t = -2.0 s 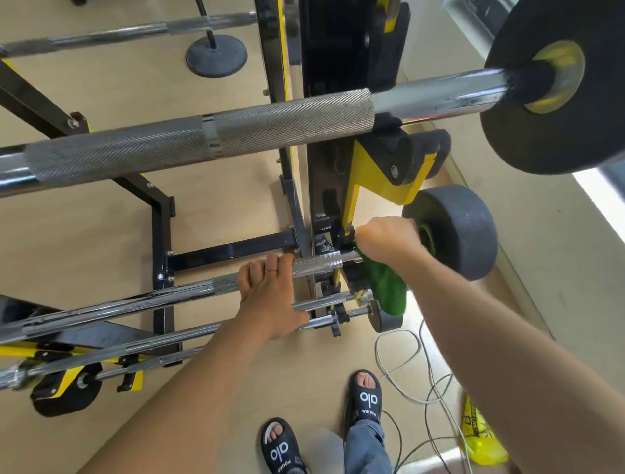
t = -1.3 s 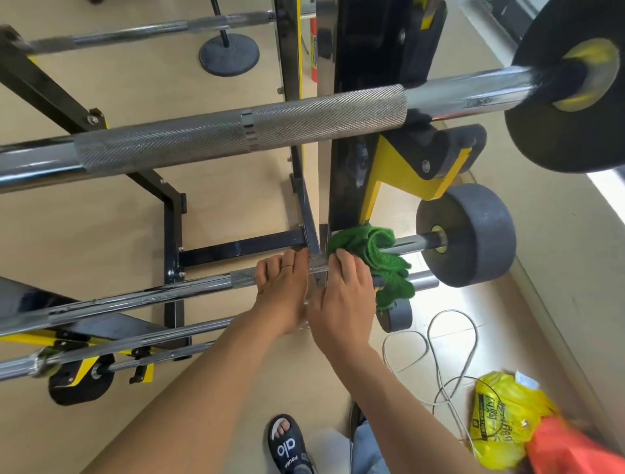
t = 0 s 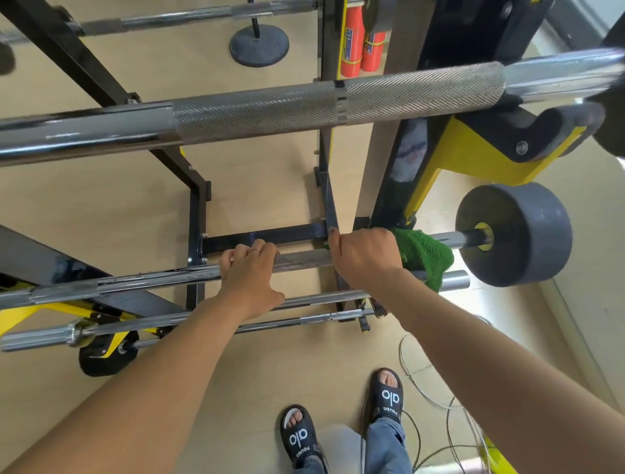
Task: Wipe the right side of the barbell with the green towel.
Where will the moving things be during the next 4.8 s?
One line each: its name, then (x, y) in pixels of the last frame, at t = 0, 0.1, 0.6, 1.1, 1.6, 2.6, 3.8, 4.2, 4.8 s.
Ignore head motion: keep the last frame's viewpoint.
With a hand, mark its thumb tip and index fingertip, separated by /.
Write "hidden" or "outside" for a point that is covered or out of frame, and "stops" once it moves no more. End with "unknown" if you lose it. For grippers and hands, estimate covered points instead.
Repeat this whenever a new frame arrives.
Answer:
green towel: (415, 254) (407, 253) (396, 252) (373, 255) (406, 252) (376, 254) (306, 261) (291, 281) (320, 276)
left hand: (281, 290)/(280, 257) (282, 289)/(280, 255) (282, 289)/(280, 255) (283, 286)/(281, 255) (275, 286)/(280, 253) (247, 283)/(230, 240) (230, 288)/(229, 257) (226, 286)/(228, 259) (225, 288)/(225, 262)
right hand: (334, 237)/(340, 237) (334, 236)/(327, 212) (350, 259)/(348, 247) (315, 247)/(310, 252) (350, 228)/(353, 248) (314, 254)/(314, 245) (258, 256)/(271, 262) (259, 242)/(275, 253) (302, 238)/(311, 246)

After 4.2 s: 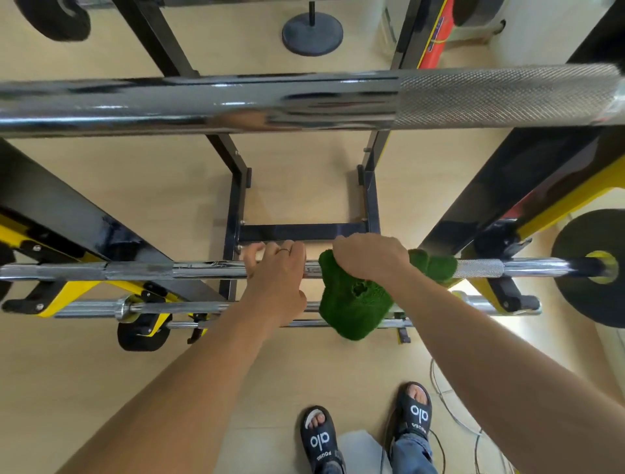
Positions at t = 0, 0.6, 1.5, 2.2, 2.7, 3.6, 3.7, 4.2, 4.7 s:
green towel: (366, 288) (402, 288) (429, 268) (241, 283) (263, 259) (279, 288) (259, 280) (344, 277) (209, 270)
left hand: (299, 286)/(305, 256) (298, 288)/(304, 260) (302, 296)/(301, 234) (193, 294)/(191, 263) (185, 292)/(191, 258) (185, 288)/(192, 262) (188, 287)/(193, 260) (188, 289)/(192, 261) (159, 289)/(147, 226)
right hand: (338, 242)/(348, 255) (386, 244)/(393, 254) (375, 239)/(386, 263) (215, 252)/(222, 268) (200, 248)/(217, 270) (251, 253)/(254, 267) (226, 252)/(234, 267) (311, 243)/(325, 264) (171, 247)/(185, 256)

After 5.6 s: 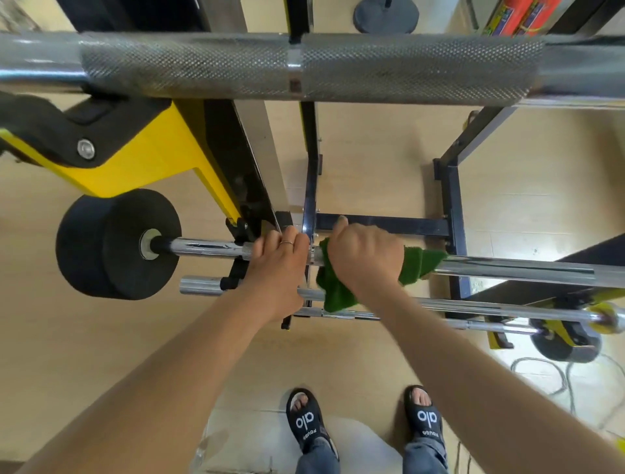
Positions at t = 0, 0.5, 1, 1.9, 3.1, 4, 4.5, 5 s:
green towel: (371, 269) (344, 286) (338, 240) (329, 279) (341, 256) (317, 253) (318, 257) (288, 251)
left hand: (296, 290)/(309, 243) (270, 286)/(283, 228) (250, 288)/(277, 239) (257, 290)/(277, 234) (260, 289)/(274, 231) (248, 274)/(221, 221) (252, 277)/(201, 221) (150, 225)/(112, 172)
right hand: (344, 221)/(347, 251) (321, 238)/(328, 247) (290, 261)/(305, 247) (297, 274)/(303, 258) (308, 263)/(307, 245) (307, 285)/(294, 228) (274, 253)/(267, 236) (251, 267)/(242, 242)

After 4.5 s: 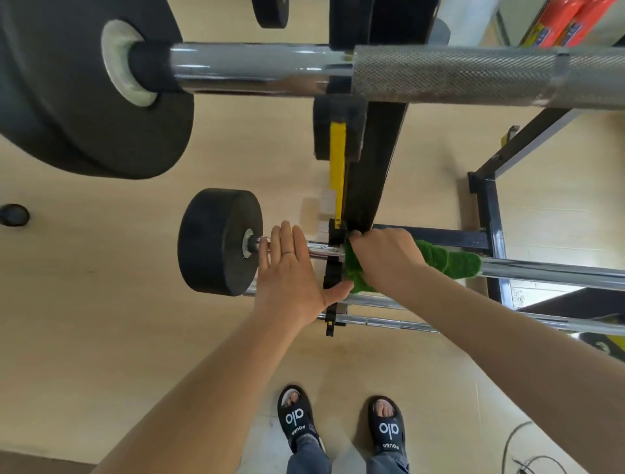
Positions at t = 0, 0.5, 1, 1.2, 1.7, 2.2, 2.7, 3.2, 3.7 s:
green towel: (410, 260) (392, 252) (329, 248) (344, 250) (313, 259) (282, 273) (296, 241) (303, 254) (286, 265)
left hand: (352, 277)/(295, 222) (266, 223)/(232, 172) (233, 206)/(228, 191) (228, 206)/(227, 191) (227, 207)/(226, 188) (222, 208)/(226, 188) (223, 210)/(225, 188) (223, 214)/(222, 186) (225, 215)/(224, 187)
right hand: (364, 255)/(356, 239) (352, 267)/(342, 243) (274, 242)/(281, 229) (281, 228)/(284, 232) (249, 232)/(255, 235) (278, 228)/(279, 243) (264, 232)/(272, 245) (269, 225)/(273, 238) (260, 223)/(267, 242)

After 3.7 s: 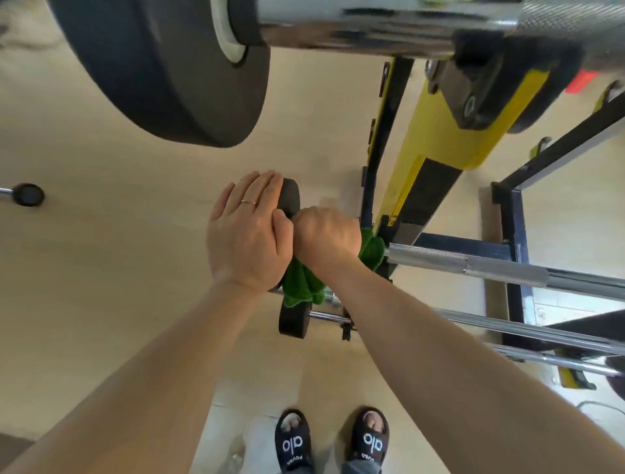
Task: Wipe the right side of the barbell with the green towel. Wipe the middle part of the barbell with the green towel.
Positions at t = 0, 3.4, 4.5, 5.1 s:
green towel: (327, 264) (306, 281) (311, 289) (289, 289)
left hand: (275, 205)/(272, 175) (265, 275)/(270, 262) (265, 269)/(270, 266) (267, 268)/(276, 277)
right hand: (302, 217)/(310, 238) (284, 262)/(289, 274) (290, 273)/(296, 279) (294, 285)/(286, 280)

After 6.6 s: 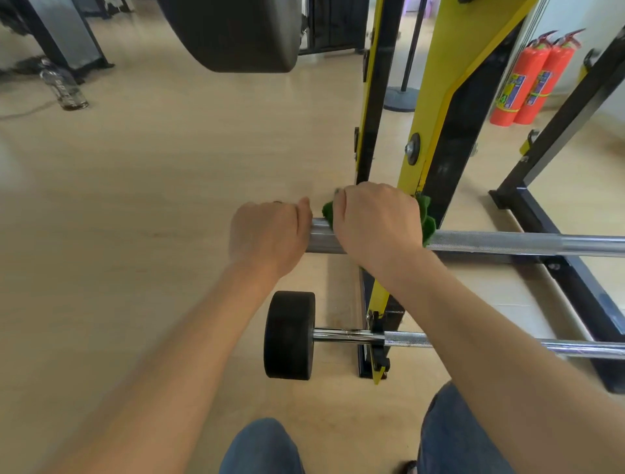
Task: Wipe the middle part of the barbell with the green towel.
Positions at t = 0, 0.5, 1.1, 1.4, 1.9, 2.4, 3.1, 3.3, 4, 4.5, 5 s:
green towel: (383, 217) (379, 218) (387, 209) (357, 235) (276, 237) (272, 222) (334, 221) (358, 222) (428, 220) (475, 231) (481, 249)
left hand: (300, 197)/(287, 233) (294, 197)/(283, 236) (295, 190)/(288, 225) (220, 186)/(250, 194) (253, 198)/(253, 185) (284, 221)/(271, 194) (342, 206)/(330, 189) (364, 223)/(353, 201) (436, 220)/(415, 202) (502, 241)/(478, 219) (481, 264)/(481, 214)
right hand: (343, 186)/(352, 213) (341, 187)/(348, 205) (332, 199)/(337, 209) (292, 215)/(298, 212) (284, 183)/(278, 186) (462, 203)/(462, 215) (463, 207)/(462, 227) (462, 208)/(462, 226) (461, 213)/(460, 222) (513, 221)/(509, 211) (528, 219)/(513, 211)

